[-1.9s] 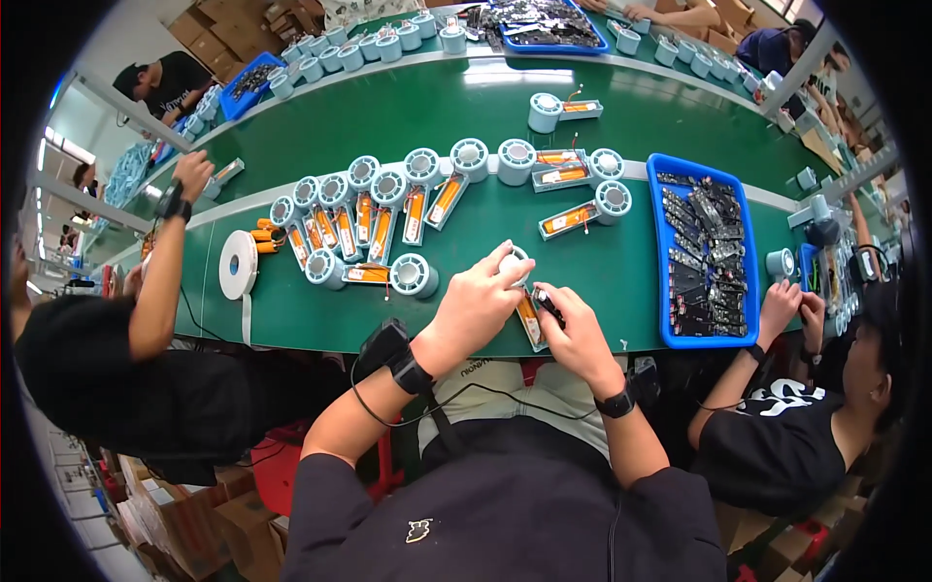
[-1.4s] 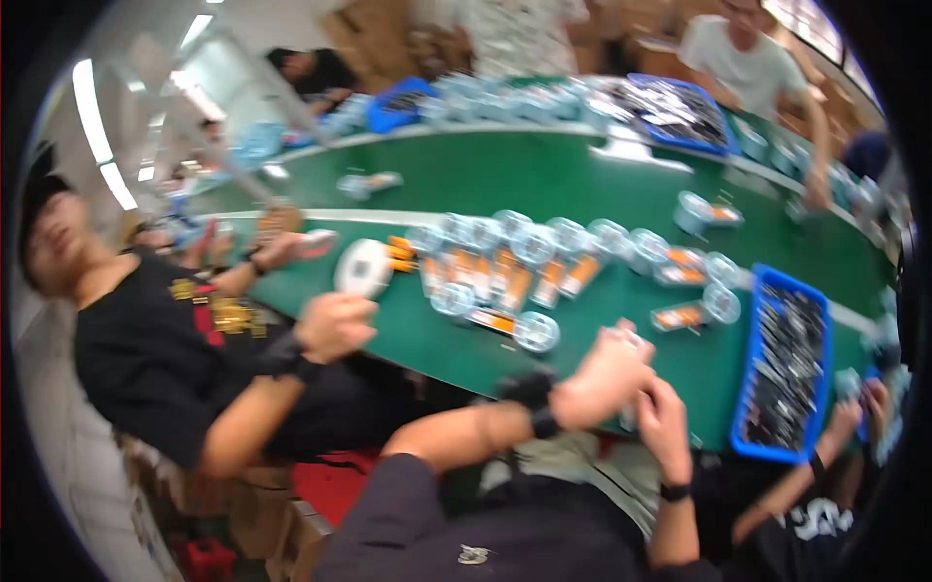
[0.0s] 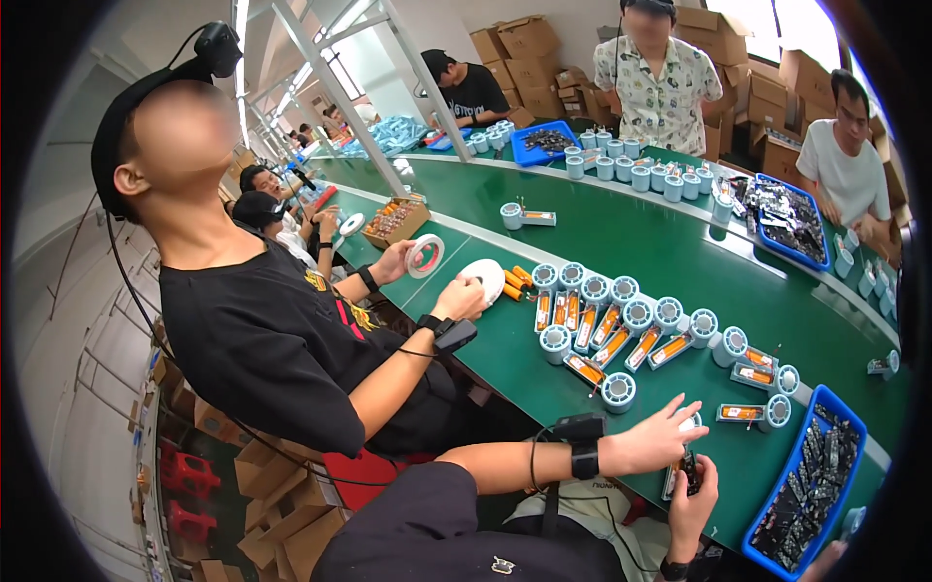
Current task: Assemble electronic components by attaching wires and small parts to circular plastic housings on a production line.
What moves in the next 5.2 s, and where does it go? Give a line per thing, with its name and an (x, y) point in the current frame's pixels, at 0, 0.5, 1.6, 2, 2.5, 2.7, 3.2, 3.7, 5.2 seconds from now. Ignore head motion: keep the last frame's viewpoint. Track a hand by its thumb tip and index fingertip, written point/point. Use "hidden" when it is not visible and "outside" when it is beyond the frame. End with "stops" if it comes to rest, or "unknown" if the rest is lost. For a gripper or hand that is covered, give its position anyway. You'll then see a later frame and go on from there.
light blue handheld fan housing: (683, 448) (691, 423) (688, 442) (693, 445) (701, 468) (754, 472) (800, 310) (770, 308) (770, 308)
black circuit board: (692, 471) (693, 452) (687, 462) (691, 463) (692, 477) (743, 477) (797, 309) (782, 335) (782, 335)
light blue handheld fan housing: (526, 217) (526, 217) (526, 217) (526, 217) (526, 217) (526, 217) (526, 217) (641, 247) (672, 459)
left hand: (667, 458)/(672, 450) (674, 449)/(683, 435) (669, 453)/(671, 447) (671, 449)/(674, 444) (664, 441)/(675, 449) (675, 416)/(683, 426) (694, 273)/(699, 272) (634, 256)/(642, 235) (661, 450)/(677, 449)
right hand: (681, 476)/(694, 462) (680, 461)/(693, 452) (687, 475)/(693, 454) (687, 470)/(691, 450) (687, 461)/(691, 450) (692, 462)/(692, 453) (691, 471)/(690, 464) (696, 474)/(693, 468) (801, 458)/(810, 450)

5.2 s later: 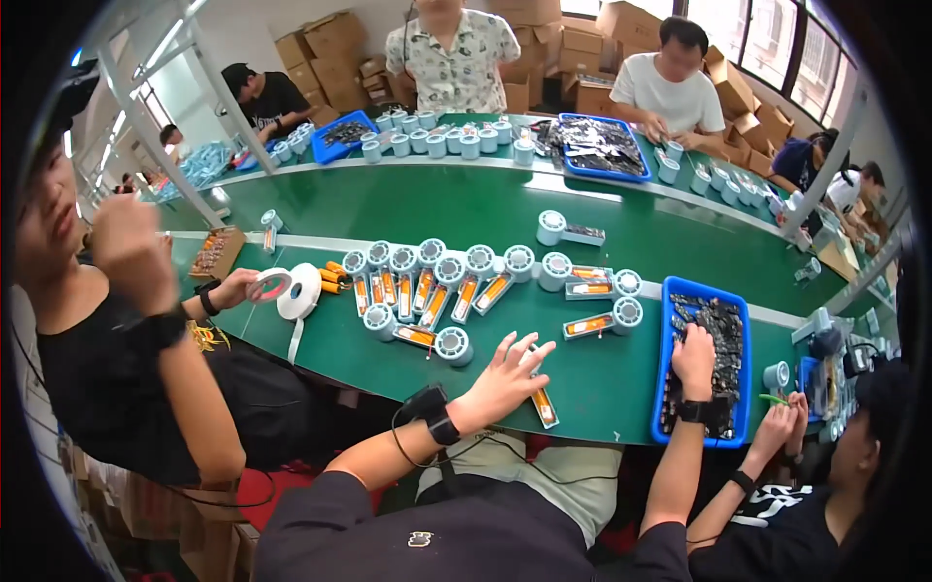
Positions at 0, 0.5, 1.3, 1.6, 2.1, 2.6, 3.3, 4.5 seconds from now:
light blue handheld fan housing: (536, 390) (541, 384) (538, 370) stops
black circuit board: hidden (689, 337) (522, 427) (496, 390) (517, 374) (526, 375) (526, 375) (522, 386)
left hand: (530, 385)/(545, 379) (526, 369)/(560, 342) (511, 422)/(505, 408) (504, 393)/(498, 381) (519, 382)/(527, 365) (528, 382)/(533, 362) (533, 381)/(537, 368) (528, 393)/(531, 385)
right hand: (688, 348)/(694, 338) (701, 341)/(699, 334) (529, 435)/(533, 429) (528, 419)/(529, 405) (535, 377)/(531, 370) (537, 375)/(539, 372) (540, 377)/(543, 374) (534, 385)/(546, 386)

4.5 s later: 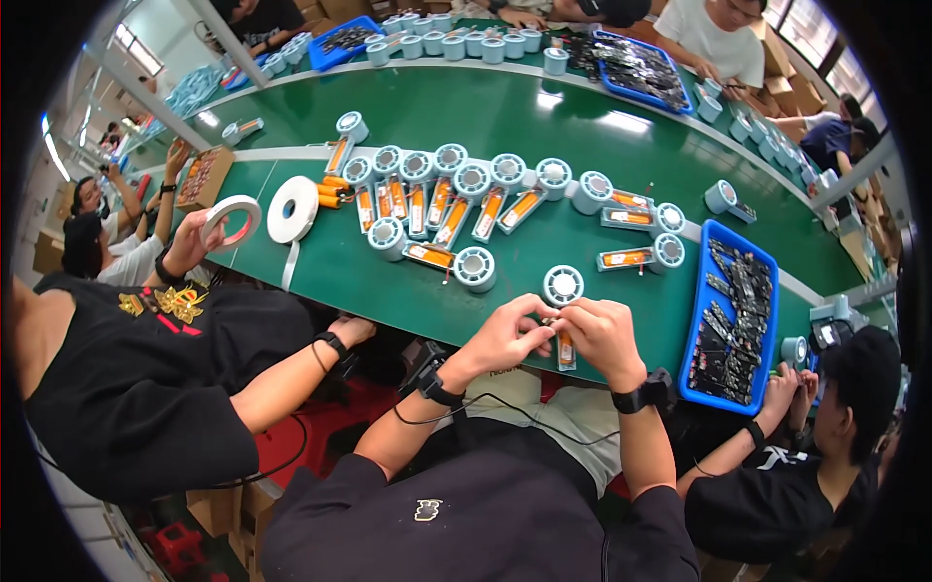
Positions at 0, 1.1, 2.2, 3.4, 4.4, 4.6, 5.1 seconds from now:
black circuit board: (545, 320) (519, 297) (536, 309) (545, 310) (546, 315) (529, 303) (540, 319)
left hand: (551, 329)/(554, 319) (534, 302)/(535, 291) (543, 323)/(549, 299) (552, 324)/(555, 303) (547, 321)/(552, 306) (535, 311)/(539, 292) (536, 328)/(550, 312)
right hand: (559, 320)/(572, 322) (570, 345)/(575, 342) (563, 303)/(562, 297) (567, 313)/(565, 307) (555, 321)/(561, 317) (560, 332)/(567, 329) (564, 324)/(567, 320)

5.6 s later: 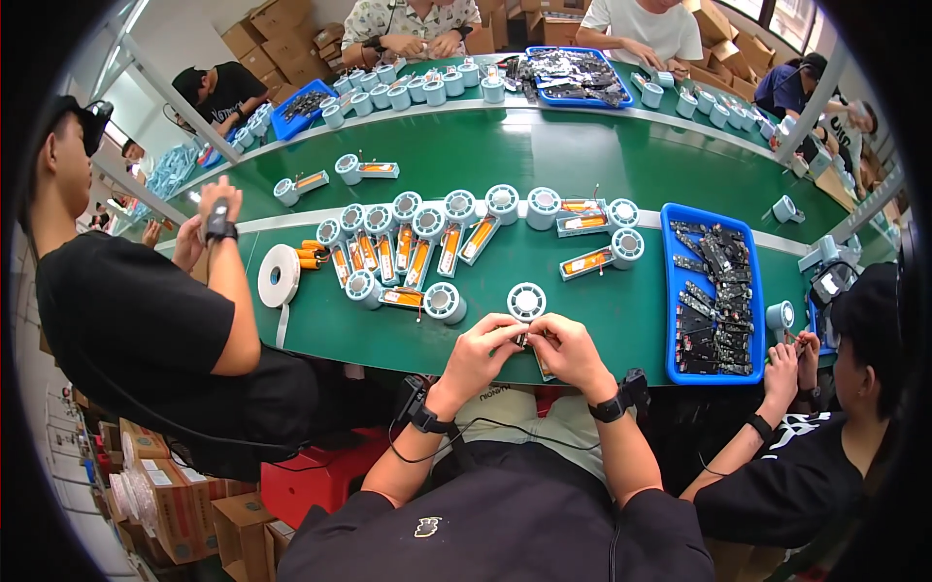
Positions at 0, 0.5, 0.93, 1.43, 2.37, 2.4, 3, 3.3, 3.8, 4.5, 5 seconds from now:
light blue handheld fan housing: (532, 320) (532, 320) (532, 320) (532, 320) (532, 320) (532, 320) (548, 334) (551, 339) (546, 329) (549, 332) (543, 323)
black circuit board: (520, 339) (507, 315) (508, 311) (506, 312) (563, 336) (565, 336) (568, 329) stops
left hand: (515, 347)/(525, 326) (518, 344)/(525, 328) (521, 343)/(528, 332) (526, 339)/(530, 329) (555, 337)/(556, 324) (556, 340)/(557, 325) (552, 330)/(554, 323) (549, 332)/(548, 323) (546, 323)/(543, 321) (534, 334)/(534, 325) (544, 327)/(541, 321)
right hand: (532, 340)/(533, 334) (531, 336)/(526, 333) (533, 342)/(531, 343) (529, 349)/(527, 333) (559, 342)/(558, 343) (561, 343)/(560, 344) (565, 343)/(574, 332) (565, 335)/(578, 323) (561, 337)/(562, 323) stops

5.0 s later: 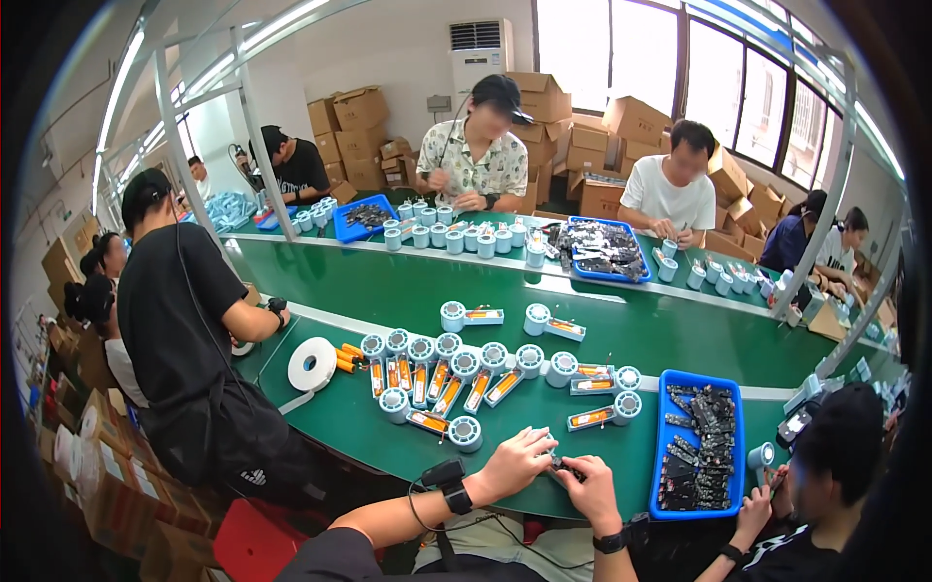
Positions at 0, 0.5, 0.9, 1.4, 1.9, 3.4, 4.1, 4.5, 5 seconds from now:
light blue handheld fan housing: (548, 461) (551, 460) (551, 462) (553, 466) (485, 295) (647, 349) stops
black circuit board: (568, 469) (561, 471) (563, 477) (565, 475) (502, 290) (662, 345) stops
light blue handheld fan housing: (469, 316) (469, 316) (469, 316) (469, 316) (469, 316) (548, 419) (537, 392) (544, 399) (543, 401)
light blue handheld fan housing: (552, 323) (552, 323) (552, 323) (552, 323) (552, 323) (552, 323) (552, 323) (552, 323) (680, 339)
left hand: (546, 466)/(544, 460) (544, 470)/(542, 465) (543, 473)/(535, 471) (538, 469)/(536, 465) (471, 303)/(470, 301) (507, 415)/(535, 393) (508, 410)/(515, 378) (529, 432)/(528, 405) (536, 486)/(520, 491)
right hand: (560, 472)/(564, 461) (564, 477)/(562, 461) (568, 483)/(558, 466) (570, 477)/(561, 468) (581, 466)/(572, 460) (578, 468)/(571, 463) (582, 470)/(575, 465) (582, 444)/(574, 442) (650, 339)/(662, 321)

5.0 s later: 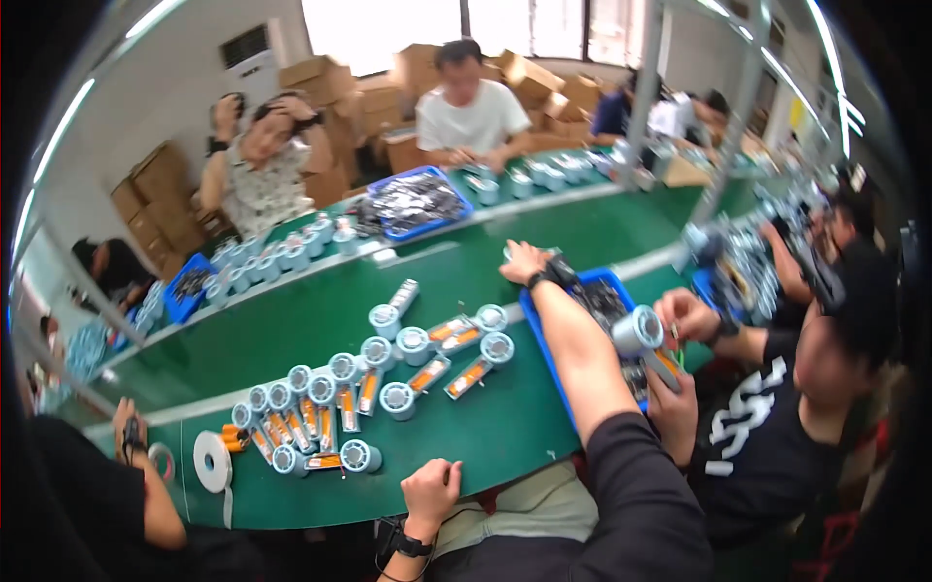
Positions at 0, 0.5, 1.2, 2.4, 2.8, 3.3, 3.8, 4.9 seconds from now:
light blue handheld fan housing: (527, 256) (529, 238) (494, 257) (512, 314) stops
light blue handheld fan housing: (648, 343) (648, 343) (648, 343) (617, 367) (557, 424) (463, 467) (446, 469) (440, 469)
black circuit board: hidden (677, 336) (677, 336) (677, 336) (615, 399) (477, 450) (459, 464) (459, 497)
left hand: (460, 466)/(449, 477) (452, 463)/(445, 475) (451, 462)/(442, 473) (621, 371)/(621, 323) (556, 434)/(544, 402) (464, 480)/(448, 459) (434, 477)/(438, 447) (447, 501)/(447, 489)
right hand: (500, 267)/(505, 244) (500, 256)/(501, 244) (468, 261)/(488, 256) (619, 392)/(623, 384) (632, 406)/(621, 399) (671, 339)/(675, 339) (674, 333)/(688, 333) (497, 440)/(499, 418)

